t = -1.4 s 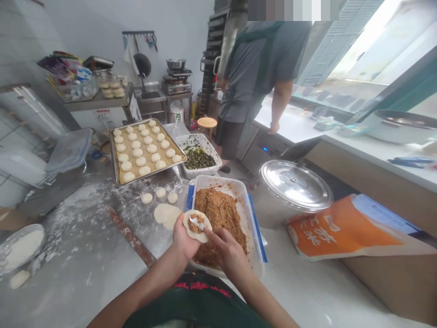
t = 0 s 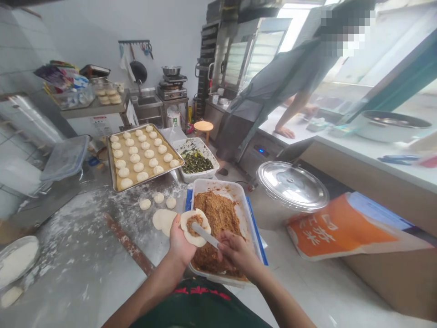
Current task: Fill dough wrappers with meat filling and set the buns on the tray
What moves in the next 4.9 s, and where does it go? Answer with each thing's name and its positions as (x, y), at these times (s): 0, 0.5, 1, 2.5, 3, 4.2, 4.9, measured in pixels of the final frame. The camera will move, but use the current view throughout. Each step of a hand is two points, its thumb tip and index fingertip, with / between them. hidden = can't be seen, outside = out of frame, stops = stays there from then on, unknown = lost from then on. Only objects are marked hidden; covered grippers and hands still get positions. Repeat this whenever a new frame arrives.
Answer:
dough wrapper with meat filling (bun): (195, 227) (181, 227) (177, 229) (181, 234) (188, 229) (197, 220) (210, 234)
flat metal filling spatula: (206, 235) hidden hidden (218, 248) (210, 228) (211, 230) (248, 253)
left hand: (181, 213)/(192, 211) (168, 218)/(177, 213) (163, 220)/(174, 214) (170, 223)/(180, 218) (177, 218)/(186, 215) (186, 208)/(196, 207) (208, 223)/(214, 218)
right hand: (219, 243)/(217, 245) (212, 253)/(208, 255) (201, 257)/(201, 258) (231, 251)/(221, 249) (222, 237)/(214, 231) (220, 238)/(222, 241) (265, 261)/(259, 265)

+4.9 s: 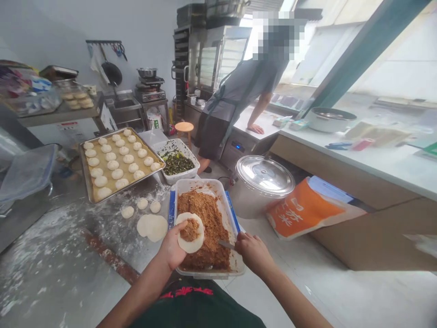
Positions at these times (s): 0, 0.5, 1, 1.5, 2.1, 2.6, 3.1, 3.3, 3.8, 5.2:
dough wrapper with meat filling (bun): (190, 232) (196, 244) (192, 242) (188, 237) (189, 236) (186, 226) (184, 230) (185, 229) (184, 226) (186, 218)
flat metal filling spatula: (227, 244) (218, 262) stops
left hand: (187, 222)/(193, 216) (196, 234)/(201, 227) (197, 233)/(199, 225) (194, 233)/(192, 220) (191, 232)/(193, 229) (186, 218)/(190, 215) unknown
right hand: (241, 248)/(237, 253) (203, 228)/(203, 234) (197, 226)/(194, 218) (193, 225)/(191, 224) (193, 224)/(191, 224) (193, 214)/(193, 218) (190, 222)/(190, 225) (191, 221)/(188, 217) (189, 215)/(187, 217) (190, 211)/(189, 214)

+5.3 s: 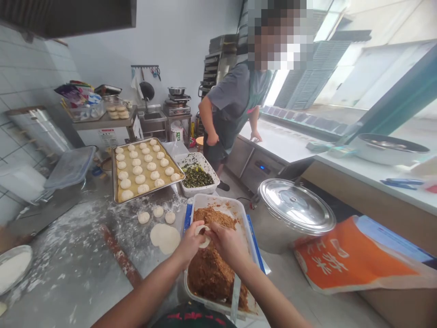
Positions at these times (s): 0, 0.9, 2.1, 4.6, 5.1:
dough wrapper with meat filling (bun): (203, 237) (199, 245) (197, 242) stops
left hand: (205, 235)/(205, 223) (192, 221)/(209, 238) (189, 221)/(208, 233) (183, 224)/(198, 235) (182, 223)/(198, 230)
right hand: (211, 230)/(208, 233) (208, 247)/(205, 243) (205, 239)/(206, 242) (205, 237)/(207, 247) (206, 234)/(207, 241)

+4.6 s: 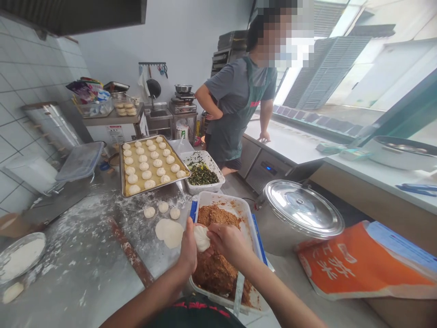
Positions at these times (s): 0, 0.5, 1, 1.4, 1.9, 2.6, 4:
dough wrapper with meat filling (bun): (201, 238) (201, 235) (202, 232) (202, 237) (203, 238) (208, 237) (296, 297)
left hand: (190, 218)/(205, 229) (190, 217)/(205, 225) (188, 215)/(207, 222) (192, 214)/(213, 228) (193, 215)/(213, 230) (201, 218)/(214, 237) (294, 265)/(299, 290)
right hand: (212, 232)/(214, 242) (214, 229)/(214, 236) (215, 228)/(213, 235) (213, 234)/(208, 233) (215, 233)/(213, 239) (219, 237)/(217, 239) (309, 308)/(304, 310)

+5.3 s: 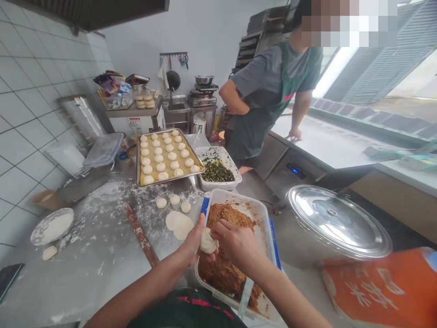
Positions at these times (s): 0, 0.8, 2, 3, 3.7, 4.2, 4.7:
dough wrapper with meat filling (bun): (208, 241) (205, 243) (197, 248) (183, 249) (164, 236) (149, 222) (141, 200)
right hand: (222, 236)/(218, 238) (216, 234)/(216, 238) (209, 246)/(208, 250) (189, 240)/(194, 246) (167, 235)/(164, 230) (150, 215)/(150, 219) (146, 199)/(142, 200)

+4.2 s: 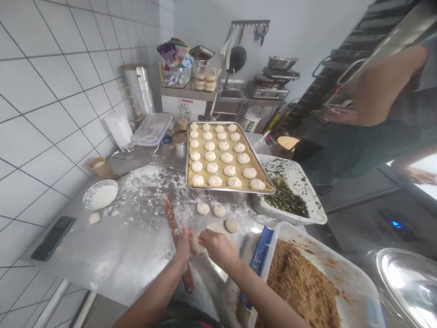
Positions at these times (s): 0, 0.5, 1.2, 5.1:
dough wrapper with meat filling (bun): (197, 242) (186, 205) (184, 209) (184, 209)
flat round dough wrapper: (224, 237) (224, 237) (225, 248) (203, 248)
left hand: (181, 224)/(192, 229) (175, 220)/(177, 223) (220, 235)/(215, 227) (197, 250)/(208, 236)
right hand: (204, 238)/(202, 242) (191, 205)/(186, 204) (293, 308)/(281, 302) unknown

